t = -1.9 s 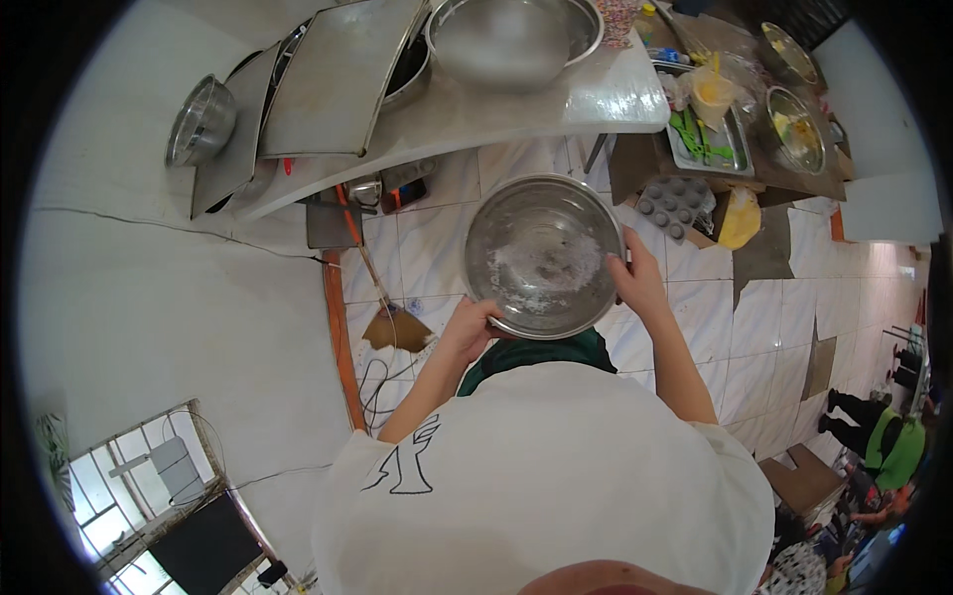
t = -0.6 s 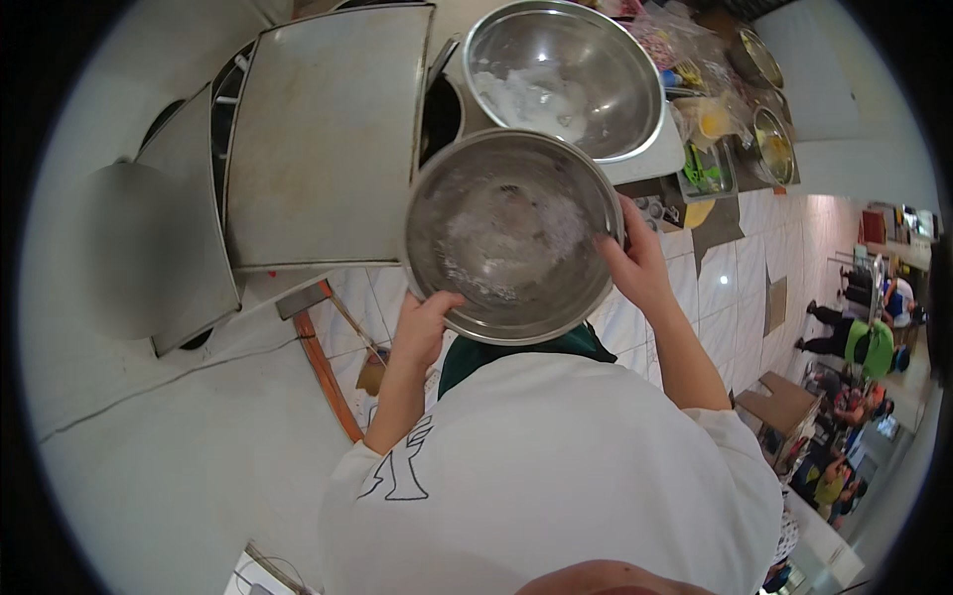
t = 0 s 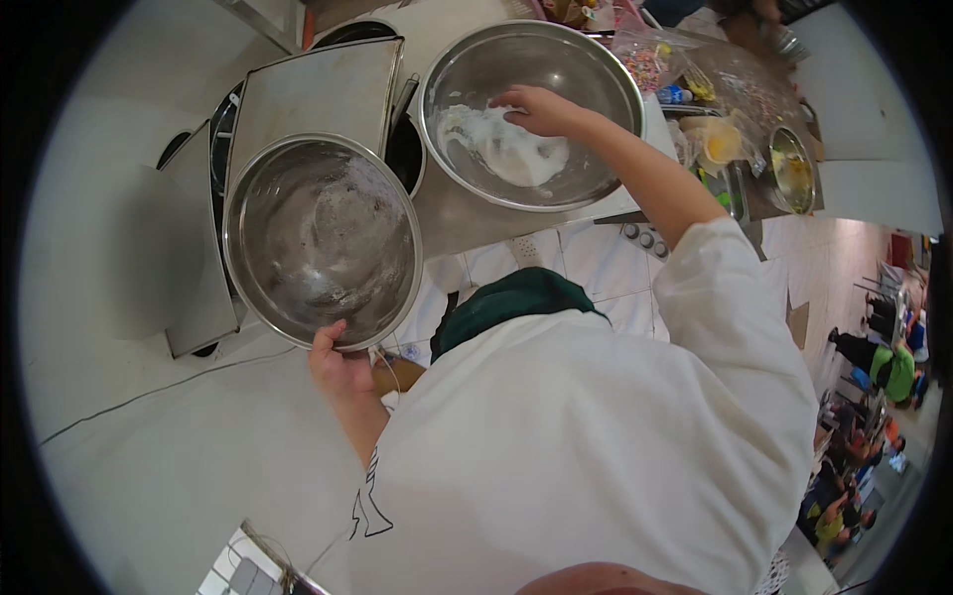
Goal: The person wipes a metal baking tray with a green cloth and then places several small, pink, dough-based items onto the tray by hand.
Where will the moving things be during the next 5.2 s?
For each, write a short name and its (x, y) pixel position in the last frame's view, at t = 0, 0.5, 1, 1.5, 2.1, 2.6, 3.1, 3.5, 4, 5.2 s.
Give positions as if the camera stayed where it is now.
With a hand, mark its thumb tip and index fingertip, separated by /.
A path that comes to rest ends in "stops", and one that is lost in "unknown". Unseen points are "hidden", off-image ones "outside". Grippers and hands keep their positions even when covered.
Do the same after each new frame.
medium steel mixing bowl: (323, 242) (342, 205) (352, 178) (328, 223) (360, 242) (526, 157) (526, 193) (491, 189) (447, 225) (301, 391)
large steel mixing bowl: (532, 115) (532, 115) (532, 115) (530, 115) (588, 10) (534, 5) (491, 89) (514, 46) (571, 56) (498, 142)
left hand: (338, 323)/(329, 303) (378, 278)/(361, 263) (387, 251)/(373, 238) (333, 305)/(324, 290) (338, 324)/(324, 300) (484, 194)/(478, 175) (481, 186)/(481, 162) (460, 242)/(454, 221) (424, 304)/(406, 280) (321, 450)/(312, 436)
right hand: (510, 115)/(494, 106) (522, 170)/(493, 167) (503, 175)/(494, 142) (620, 145)/(634, 125) (667, 138)/(659, 120) (639, 114)/(656, 85) (618, 133)/(682, 86) (627, 116)/(651, 79) (662, 121)/(664, 92) (399, 243)/(411, 234)

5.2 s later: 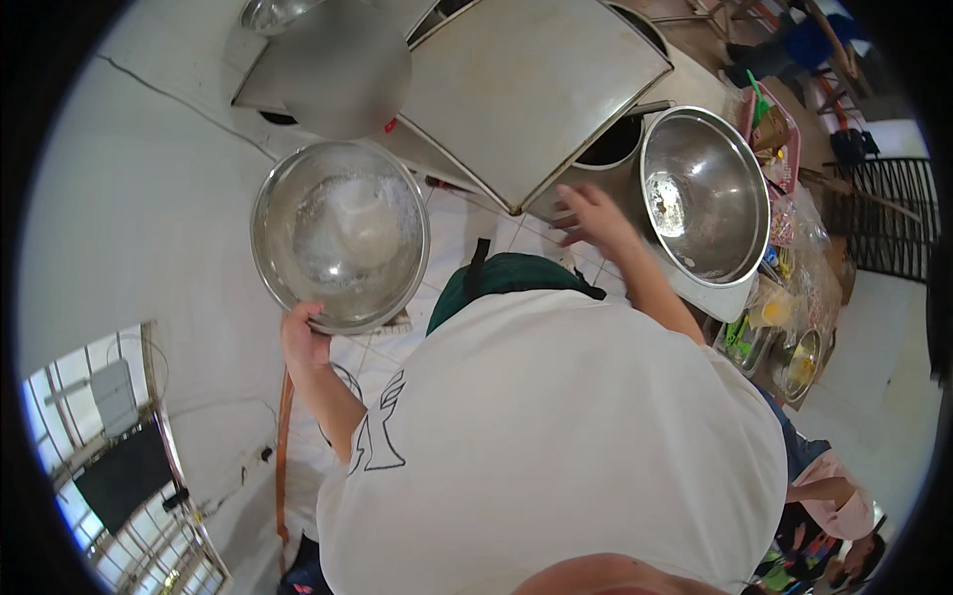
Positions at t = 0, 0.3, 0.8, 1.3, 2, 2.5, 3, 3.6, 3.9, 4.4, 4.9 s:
medium steel mixing bowl: (340, 235) (336, 226) (330, 220) (329, 262) (432, 520) (503, 555) (382, 574) (285, 562) (266, 574) (268, 583) (250, 584)
metal baking tray: (529, 89) (512, 83) (564, 19) (717, 24) (359, 242) (398, 464) (309, 507) (261, 503) (251, 523) (233, 541) (239, 534)
left hand: (313, 305)/(310, 286) (308, 289)/(308, 272) (309, 284)/(308, 271) (330, 332)/(323, 313) (489, 519)/(481, 509) (545, 553)/(534, 543) (432, 579)/(427, 566) (323, 574)/(324, 565) (293, 577)/(294, 569) (291, 581)/(292, 574) (270, 582)/(272, 574)
right hand: (567, 189)/(567, 191) (541, 168)/(538, 166) (688, 77)/(684, 72) (798, 77)/(793, 58) (579, 139)/(526, 94) (400, 433)/(377, 431) (296, 481)/(290, 480) (265, 482)/(262, 475) (244, 508)/(239, 502) (230, 530)/(225, 525) (235, 538)/(234, 534)

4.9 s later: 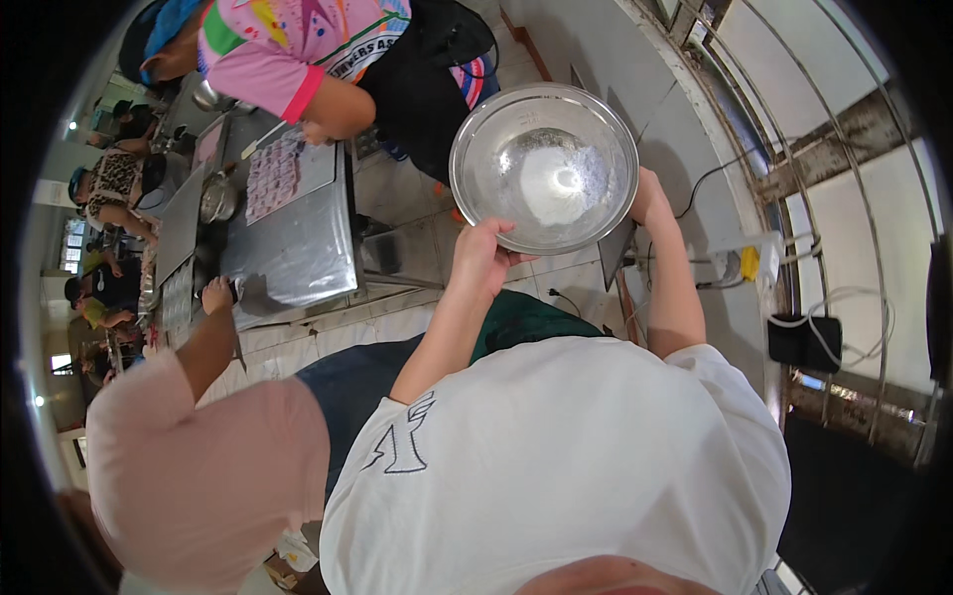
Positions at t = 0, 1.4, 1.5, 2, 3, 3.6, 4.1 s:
medium steel mixing bowl: (543, 168) outside outside (385, 3) (303, 81) stops
metal baking tray: (615, 250) (542, 26) (527, 20) (494, 17) (428, 22) (445, 39) (444, 57)
left hand: (508, 221)/(512, 213) outside/(452, 2) outside/(439, 2) (398, 22)/(397, 32) (397, 54)/(409, 70) (455, 62)/(459, 67) (454, 74)/(456, 76)
right hand: (611, 183)/(616, 178) (516, 4)/(514, 4) (512, 1)/(512, 1) (492, 3)/(492, 5) (466, 0)/(456, 6) (479, 0)/(465, 6) (464, 19)/(465, 25)

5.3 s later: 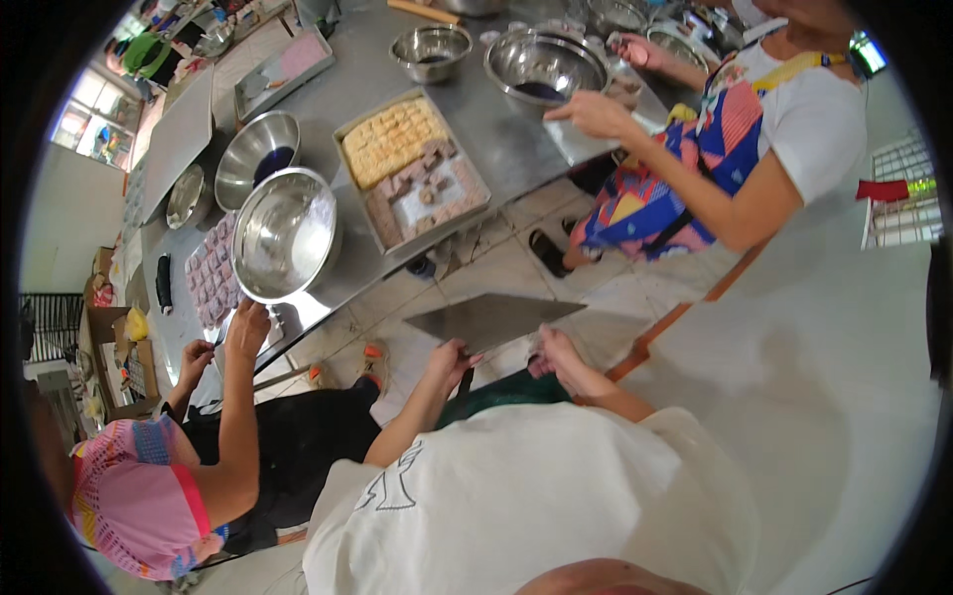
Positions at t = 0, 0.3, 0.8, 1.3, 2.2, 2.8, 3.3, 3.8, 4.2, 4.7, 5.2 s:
metal baking tray: (494, 320) (496, 309) (469, 319) (446, 356) (446, 346) (476, 293) (500, 291) (489, 358) (535, 334) (573, 345) (646, 303)
left hand: (463, 341)/(466, 337) (455, 338)/(457, 334) (458, 321)/(470, 326) (435, 377)/(442, 370) (423, 402)/(418, 391) (458, 345)/(456, 336) (481, 314)/(481, 308) (488, 354)/(489, 343) (514, 363)/(516, 354) (556, 352)/(555, 347) (647, 328)/(639, 328)
right hand: (535, 338)/(540, 331) (551, 309)/(542, 293) (502, 329)/(499, 326) (521, 325)/(525, 315) (620, 315)/(620, 309) (559, 203)/(555, 201) (677, 264)/(670, 258) (727, 180)/(728, 181) (699, 162)/(698, 162) (685, 178)/(684, 179) (662, 198)/(655, 196)

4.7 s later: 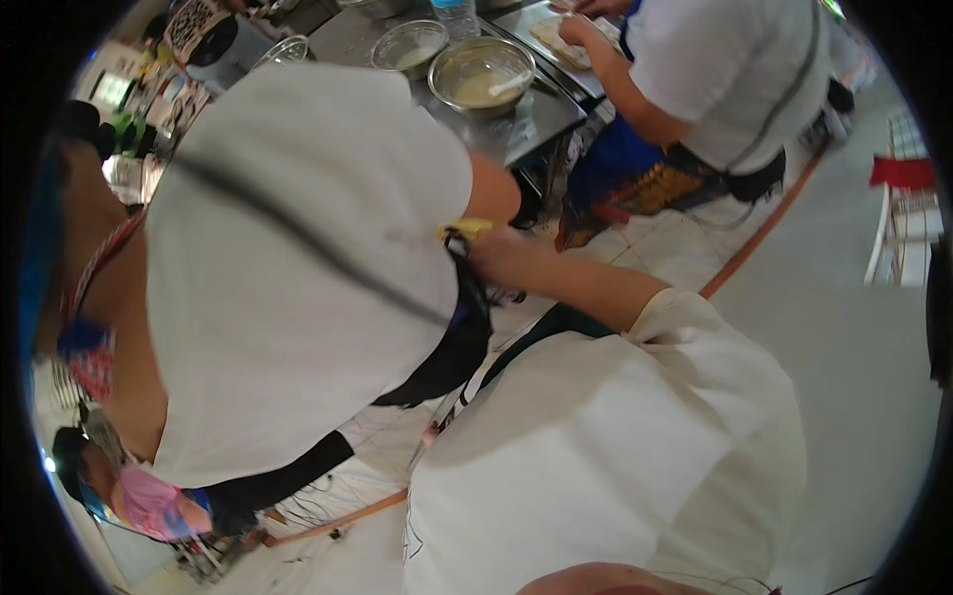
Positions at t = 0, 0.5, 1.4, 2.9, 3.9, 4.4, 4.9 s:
metal baking tray: (444, 412) (499, 383) (538, 392) (512, 302) stops
left hand: (421, 420)/(426, 413) (488, 413)/(487, 409) (527, 468)/(519, 466) (496, 422)/(498, 399) (507, 424)/(510, 404) stops
right hand: (485, 267)/(489, 265) (450, 301)/(446, 299) (512, 269)/(513, 261) (466, 177)/(454, 169) (384, 129)/(380, 111) stops

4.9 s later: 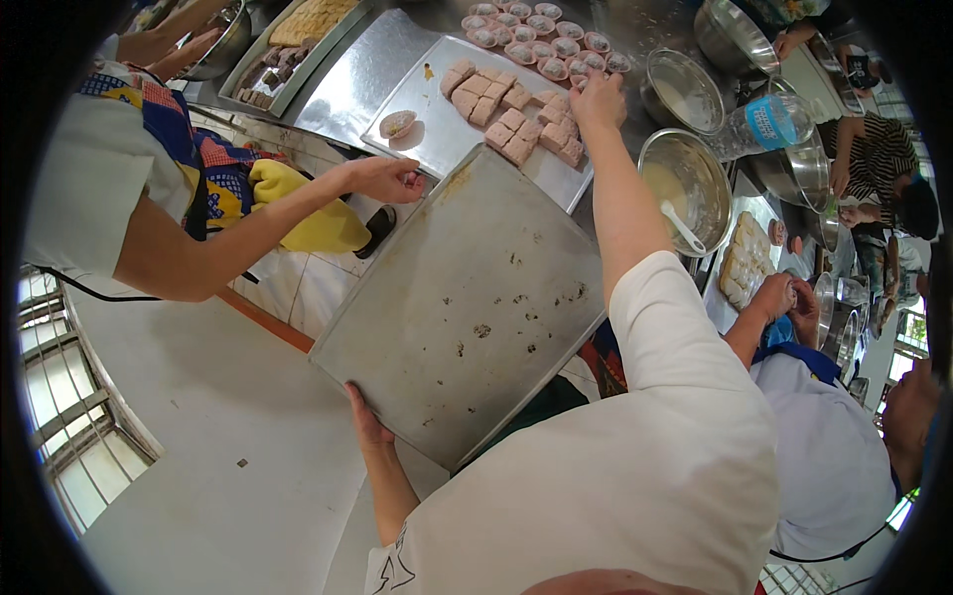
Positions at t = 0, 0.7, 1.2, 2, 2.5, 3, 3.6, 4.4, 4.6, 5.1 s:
metal baking tray: (462, 305) (464, 304) (464, 306) (401, 363) (418, 315) (448, 288) (470, 262) (481, 245) stops
left hand: (346, 383)/(366, 365) (349, 384)/(369, 366) (347, 381)/(365, 364) (304, 450)/(319, 432) (354, 352)/(371, 347) (385, 297)/(392, 298) (425, 243)/(429, 243) (464, 222)/(461, 228) (463, 223)/(460, 228) (457, 233)/(453, 231)
right hand: (573, 89)/(595, 77) (580, 84)/(600, 72) (593, 85)/(606, 71) (605, 73)/(628, 74) (483, 320)/(469, 318) (530, 305)/(523, 299) (549, 301)/(549, 293) (518, 246)/(518, 240) (528, 263)/(529, 260) (552, 292)/(556, 292)

